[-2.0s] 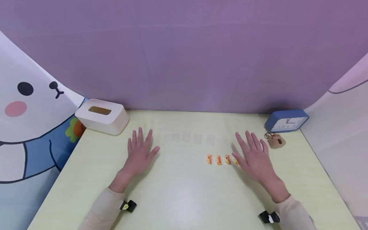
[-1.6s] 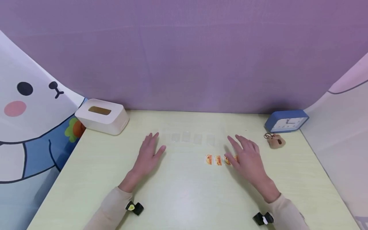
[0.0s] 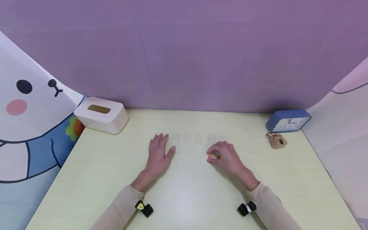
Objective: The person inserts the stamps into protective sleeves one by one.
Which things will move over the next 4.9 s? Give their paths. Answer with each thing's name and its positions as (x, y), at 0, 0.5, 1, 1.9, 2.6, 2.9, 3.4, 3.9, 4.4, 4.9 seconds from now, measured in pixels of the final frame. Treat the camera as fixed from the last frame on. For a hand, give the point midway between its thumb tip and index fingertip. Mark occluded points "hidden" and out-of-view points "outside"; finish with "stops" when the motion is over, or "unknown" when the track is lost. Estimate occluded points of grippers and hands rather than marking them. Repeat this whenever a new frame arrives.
orange and white stamp: (209, 157) (208, 159) (207, 156) (208, 151) (208, 150) (208, 150) (208, 151) (207, 149) (202, 151) (201, 152)
clear plastic sleeve: (176, 137) (176, 137) (176, 137) (176, 137) (175, 136) (176, 136) (178, 138) (187, 146) (192, 152) (194, 154)
left hand: (170, 141) (170, 141) (170, 142) (174, 136) (172, 140) (172, 139) (174, 139) (182, 146) (188, 151) (189, 153)
right hand: (207, 158) (205, 156) (207, 153) (211, 148) (212, 149) (212, 149) (212, 149) (210, 149) (207, 152) (206, 153)

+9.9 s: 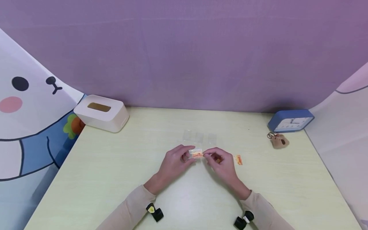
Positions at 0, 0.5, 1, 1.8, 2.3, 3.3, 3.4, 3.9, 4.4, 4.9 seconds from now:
orange and white stamp: (197, 153) (196, 153) (197, 154) (199, 156) (198, 158) (198, 156) (199, 158) (199, 160) (197, 158) (184, 148)
clear plastic sleeve: (195, 154) (195, 154) (195, 154) (197, 156) (198, 158) (198, 156) (199, 158) (199, 160) (197, 158) (184, 148)
left hand: (194, 155) (194, 155) (194, 156) (197, 158) (198, 160) (197, 158) (196, 157) (197, 158) (193, 157) (180, 149)

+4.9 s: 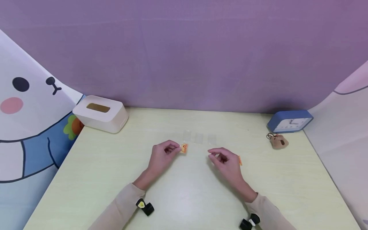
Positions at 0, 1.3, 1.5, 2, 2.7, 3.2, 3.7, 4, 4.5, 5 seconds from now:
orange and white stamp: (183, 148) (175, 136) stops
clear plastic sleeve: (183, 148) (175, 136) stops
left hand: (180, 149) (170, 138) (170, 137) (170, 135) (171, 135) (170, 134) (170, 134) (170, 134) (170, 133) (179, 138)
right hand: (208, 155) (220, 157) (220, 157) (220, 157) (219, 158) (217, 159) (218, 160) (218, 158) (218, 158) (220, 156)

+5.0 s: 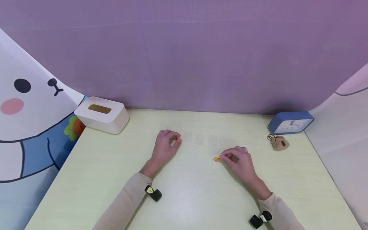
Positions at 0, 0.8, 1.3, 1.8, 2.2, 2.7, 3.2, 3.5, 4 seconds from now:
orange and white stamp: (217, 158) (218, 158) (218, 158) (218, 158) (218, 158) (217, 159) (211, 159) (209, 159) (204, 158)
clear plastic sleeve: (187, 137) (188, 142) (187, 148) (186, 153) (189, 154) (193, 155) (195, 159) (196, 161) (197, 161)
left hand: (180, 139) (190, 149) (187, 151) (185, 156) (187, 156) (189, 157) (192, 160) stops
right hand: (221, 157) (221, 156) (222, 157) (222, 157) (222, 157) (220, 158) (215, 159) (213, 160) (208, 159)

